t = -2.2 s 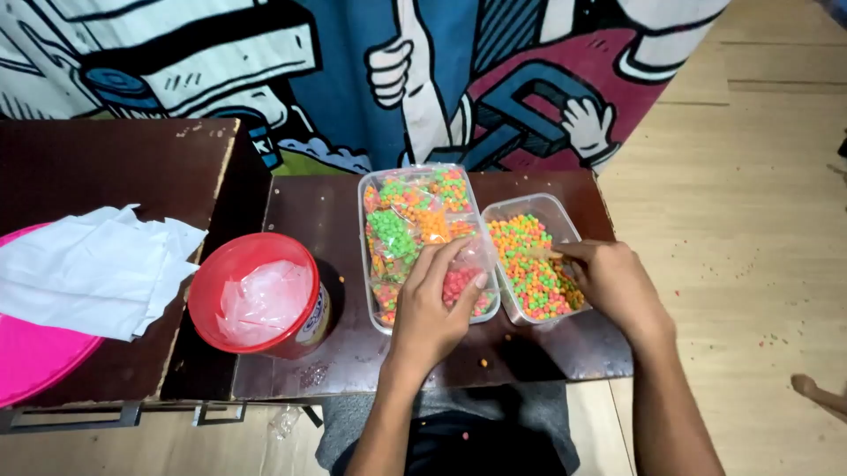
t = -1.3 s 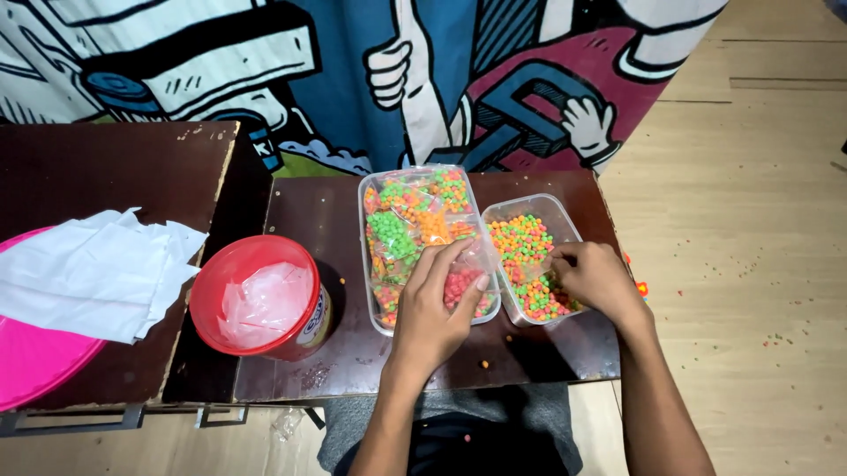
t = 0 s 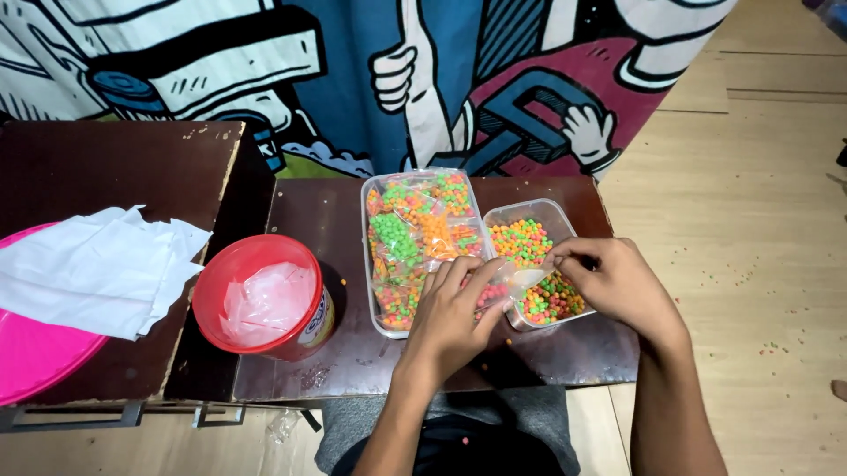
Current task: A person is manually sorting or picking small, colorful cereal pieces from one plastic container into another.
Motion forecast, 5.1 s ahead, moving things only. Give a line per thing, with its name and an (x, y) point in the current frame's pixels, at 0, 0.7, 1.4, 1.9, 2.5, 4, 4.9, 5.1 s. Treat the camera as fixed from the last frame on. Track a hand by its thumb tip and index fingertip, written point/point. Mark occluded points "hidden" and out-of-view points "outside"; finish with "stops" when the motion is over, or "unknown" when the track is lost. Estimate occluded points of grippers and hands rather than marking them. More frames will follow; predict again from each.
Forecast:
small translucent plastic spoon: (531, 276) (540, 263) (538, 261) (537, 269) (533, 268) (525, 265) (528, 257) (529, 256)
small clear bag of pink cereal: (491, 291) (478, 280) (473, 282) (475, 279) (474, 282) (490, 280) (458, 272) (458, 272)
left hand: (506, 308)/(503, 263) (495, 295)/(486, 253) (493, 292)/(483, 250) (494, 294)/(484, 252) (494, 293)/(484, 251) (507, 292)/(493, 245) (479, 277)/(454, 228) (480, 279)/(459, 234)
right hand: (563, 263)/(544, 259) (557, 265)/(546, 260) (558, 259)/(547, 260) (554, 272)/(540, 269) (557, 269)/(544, 264) (550, 266)/(529, 256) (539, 263)/(528, 262) (539, 264)/(529, 262)

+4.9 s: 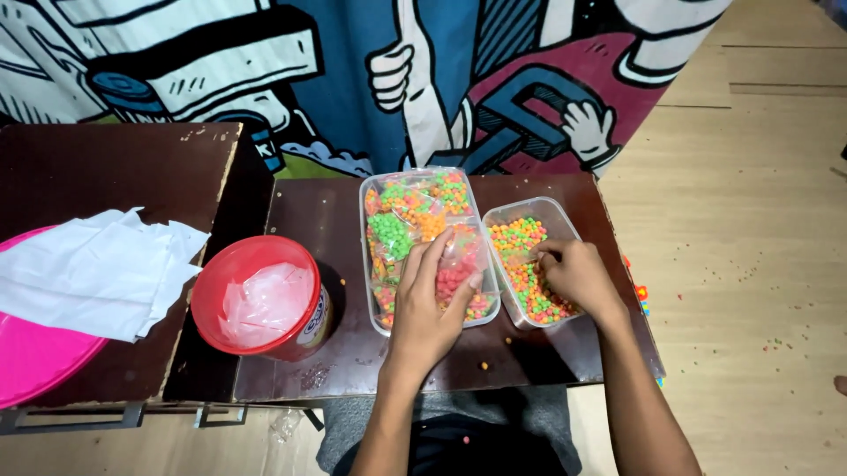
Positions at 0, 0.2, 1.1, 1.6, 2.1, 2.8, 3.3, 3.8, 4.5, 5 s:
small translucent plastic spoon: (527, 257) (528, 256) (536, 256) (572, 255) (559, 283) (555, 267) (545, 294) (541, 298) (546, 305) (541, 289)
small clear bag of pink cereal: (455, 274) (455, 274) (452, 275) (456, 276) (456, 277) (457, 276) (458, 275) (459, 276) (460, 277) (485, 285)
left hand: (477, 279)/(451, 230) (477, 281)/(456, 235) (473, 280)/(456, 238) (478, 283)/(459, 238) (481, 282)/(464, 239) (481, 281)/(465, 237) (482, 282)/(465, 238) (483, 282)/(466, 238) (483, 281)/(466, 238) (505, 299)/(497, 257)
right hand: (538, 263)/(526, 262) (538, 264)/(528, 262) (550, 255)/(537, 257) (590, 262)/(581, 258) (571, 286)/(567, 292) (580, 261)/(563, 257) (568, 282)/(547, 285) (559, 285)/(542, 289) (561, 291)/(546, 292) (562, 279)/(547, 279)

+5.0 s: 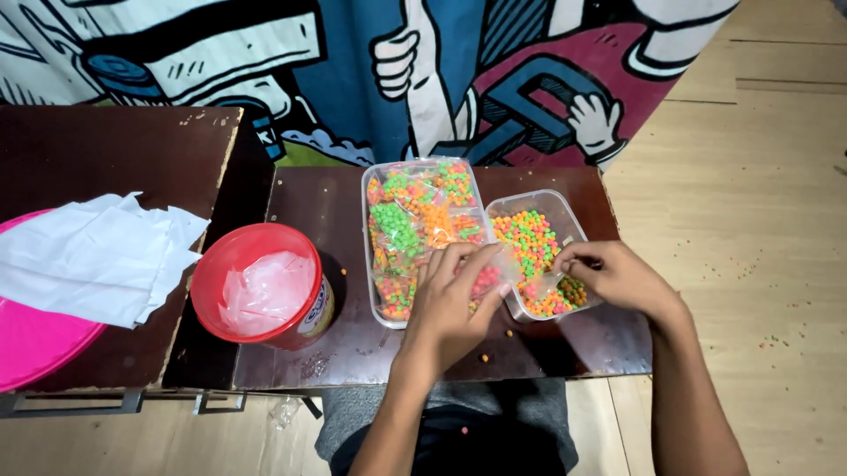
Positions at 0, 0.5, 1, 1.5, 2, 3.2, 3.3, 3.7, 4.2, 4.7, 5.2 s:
small translucent plastic spoon: (544, 282) (536, 257) (553, 263) (541, 270) (563, 259) (534, 270) (534, 272) (555, 256) (547, 238) (538, 281) (531, 276)
small clear bag of pink cereal: (488, 276) (508, 277) (477, 271) (478, 271) (492, 267) (475, 267) (473, 267) (478, 266) (495, 268) (486, 280) (479, 282)
left hand: (508, 292)/(501, 249) (527, 282)/(520, 241) (498, 273)/(485, 230) (504, 280)/(484, 230) (509, 281)/(497, 240) (498, 272)/(483, 230) (496, 271)/(481, 229) (497, 279)/(488, 238) (516, 276)/(497, 226) (516, 295)/(499, 234) (514, 300)/(492, 239)
right hand: (566, 272)/(550, 272) (568, 260)/(547, 244) (573, 262)/(565, 258) (562, 268)/(552, 272) (592, 259)/(577, 252) (555, 268)/(543, 267) (557, 273)/(544, 269) (585, 255)/(570, 247) (581, 241)/(566, 230) (559, 278)/(548, 274) (549, 272)/(537, 271)

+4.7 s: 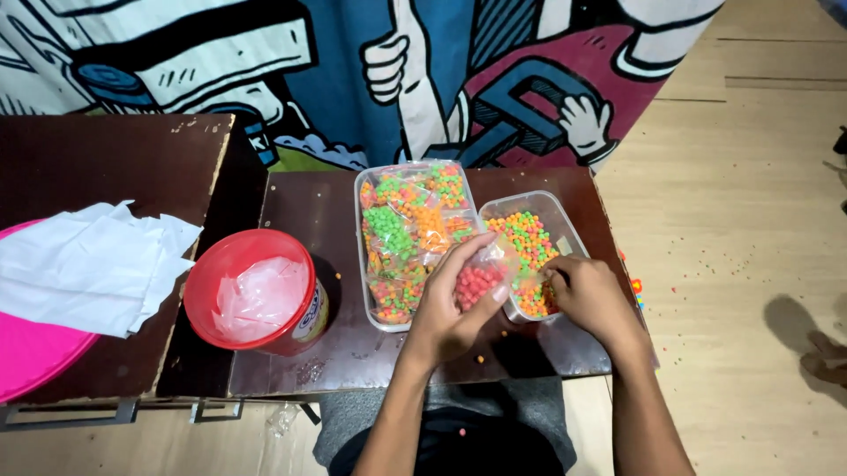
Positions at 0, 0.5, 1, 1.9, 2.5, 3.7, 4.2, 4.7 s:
small translucent plastic spoon: (533, 280) (526, 276) (545, 257) (538, 239) (530, 251) (526, 238) stops
small clear bag of pink cereal: (480, 280) (473, 283) (481, 276) (468, 271) (466, 276) stops
left hand: (510, 295)/(493, 234) (508, 300)/(486, 240) (504, 280)/(487, 240) (501, 274)/(473, 229) (505, 289)/(464, 223) (499, 288)/(470, 236) stops
right hand: (554, 277)/(543, 273) (543, 271)/(531, 271) (573, 258)/(556, 252) (575, 244)/(556, 231) (543, 256)/(535, 257) (545, 241)/(534, 246) (546, 243)/(536, 242) (541, 243)/(531, 250)

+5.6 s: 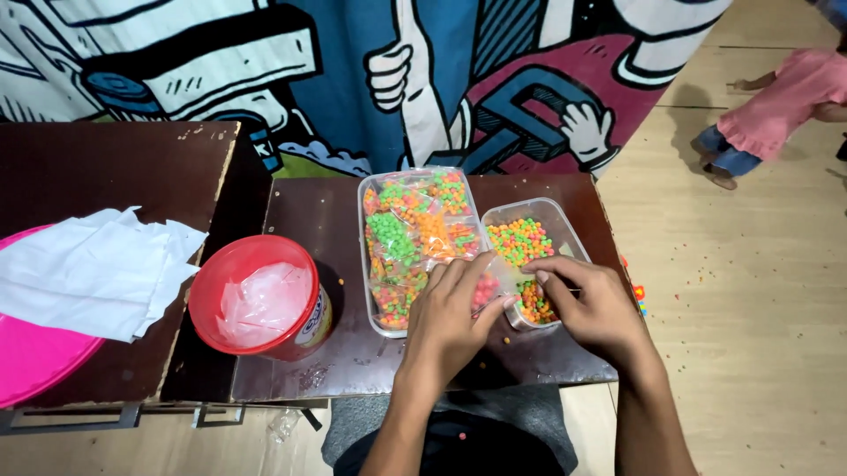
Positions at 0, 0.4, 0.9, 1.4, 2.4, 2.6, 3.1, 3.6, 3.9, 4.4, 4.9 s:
small translucent plastic spoon: (519, 276) (520, 276) (520, 284) (516, 285) (524, 296) (532, 295) (551, 268) (538, 257) (541, 257) (546, 256) (601, 250)
small clear bag of pink cereal: (487, 286) (484, 295) (489, 301) (489, 305) (489, 306) (489, 304) (435, 281) (447, 219) (426, 169) (444, 172) (444, 172)
left hand: (514, 303)/(493, 254) (509, 308)/(492, 256) (507, 314)/(500, 263) (506, 315)/(501, 266) (506, 319)/(502, 266) (513, 323)/(508, 262) (461, 292)/(440, 231) (450, 192)/(463, 177) (422, 163)/(425, 158) (406, 229)/(410, 207) (351, 251)/(361, 212)
right hand: (546, 277)/(522, 270) (553, 277)/(525, 269) (554, 278)/(527, 276) (553, 287)/(525, 277) (550, 287)/(529, 289) (565, 287)/(548, 288) (583, 278)/(564, 264) (569, 269)/(553, 259) (569, 267)/(554, 257) (575, 267)/(558, 256) (635, 265)/(619, 255)

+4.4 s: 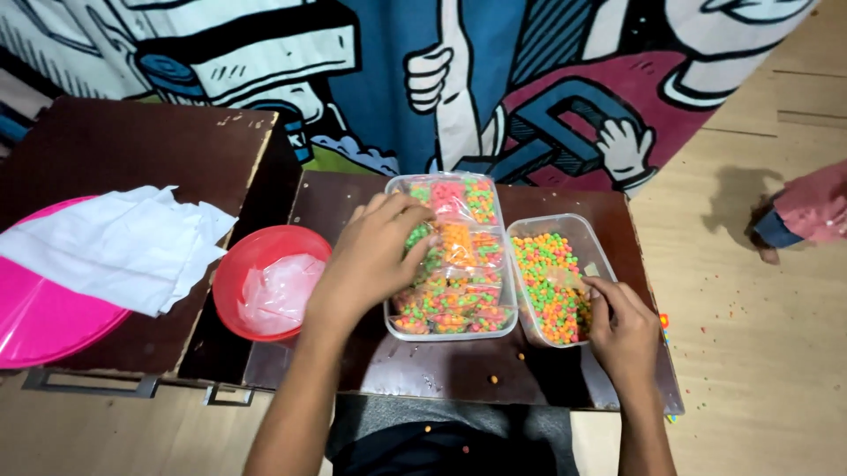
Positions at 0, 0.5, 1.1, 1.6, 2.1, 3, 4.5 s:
small translucent plastic spoon: (569, 279) (627, 276) (635, 286) (576, 286) (563, 298) (547, 292) (549, 296)
small empty clear plastic bag: hidden hidden (365, 200) (462, 293) (470, 331) (476, 345) (487, 377)
left hand: (427, 244)/(433, 222) (369, 260)/(382, 220) (366, 220)/(389, 184) (472, 312)/(486, 302) (496, 345)/(472, 331) (515, 377)/(502, 315) (523, 412)/(505, 358)
right hand: (598, 292)/(582, 280) (663, 295)/(646, 282) (669, 308)/(651, 289) (599, 298)/(587, 283) (593, 298)/(575, 305) (572, 293)/(553, 290) (575, 294)/(556, 288)

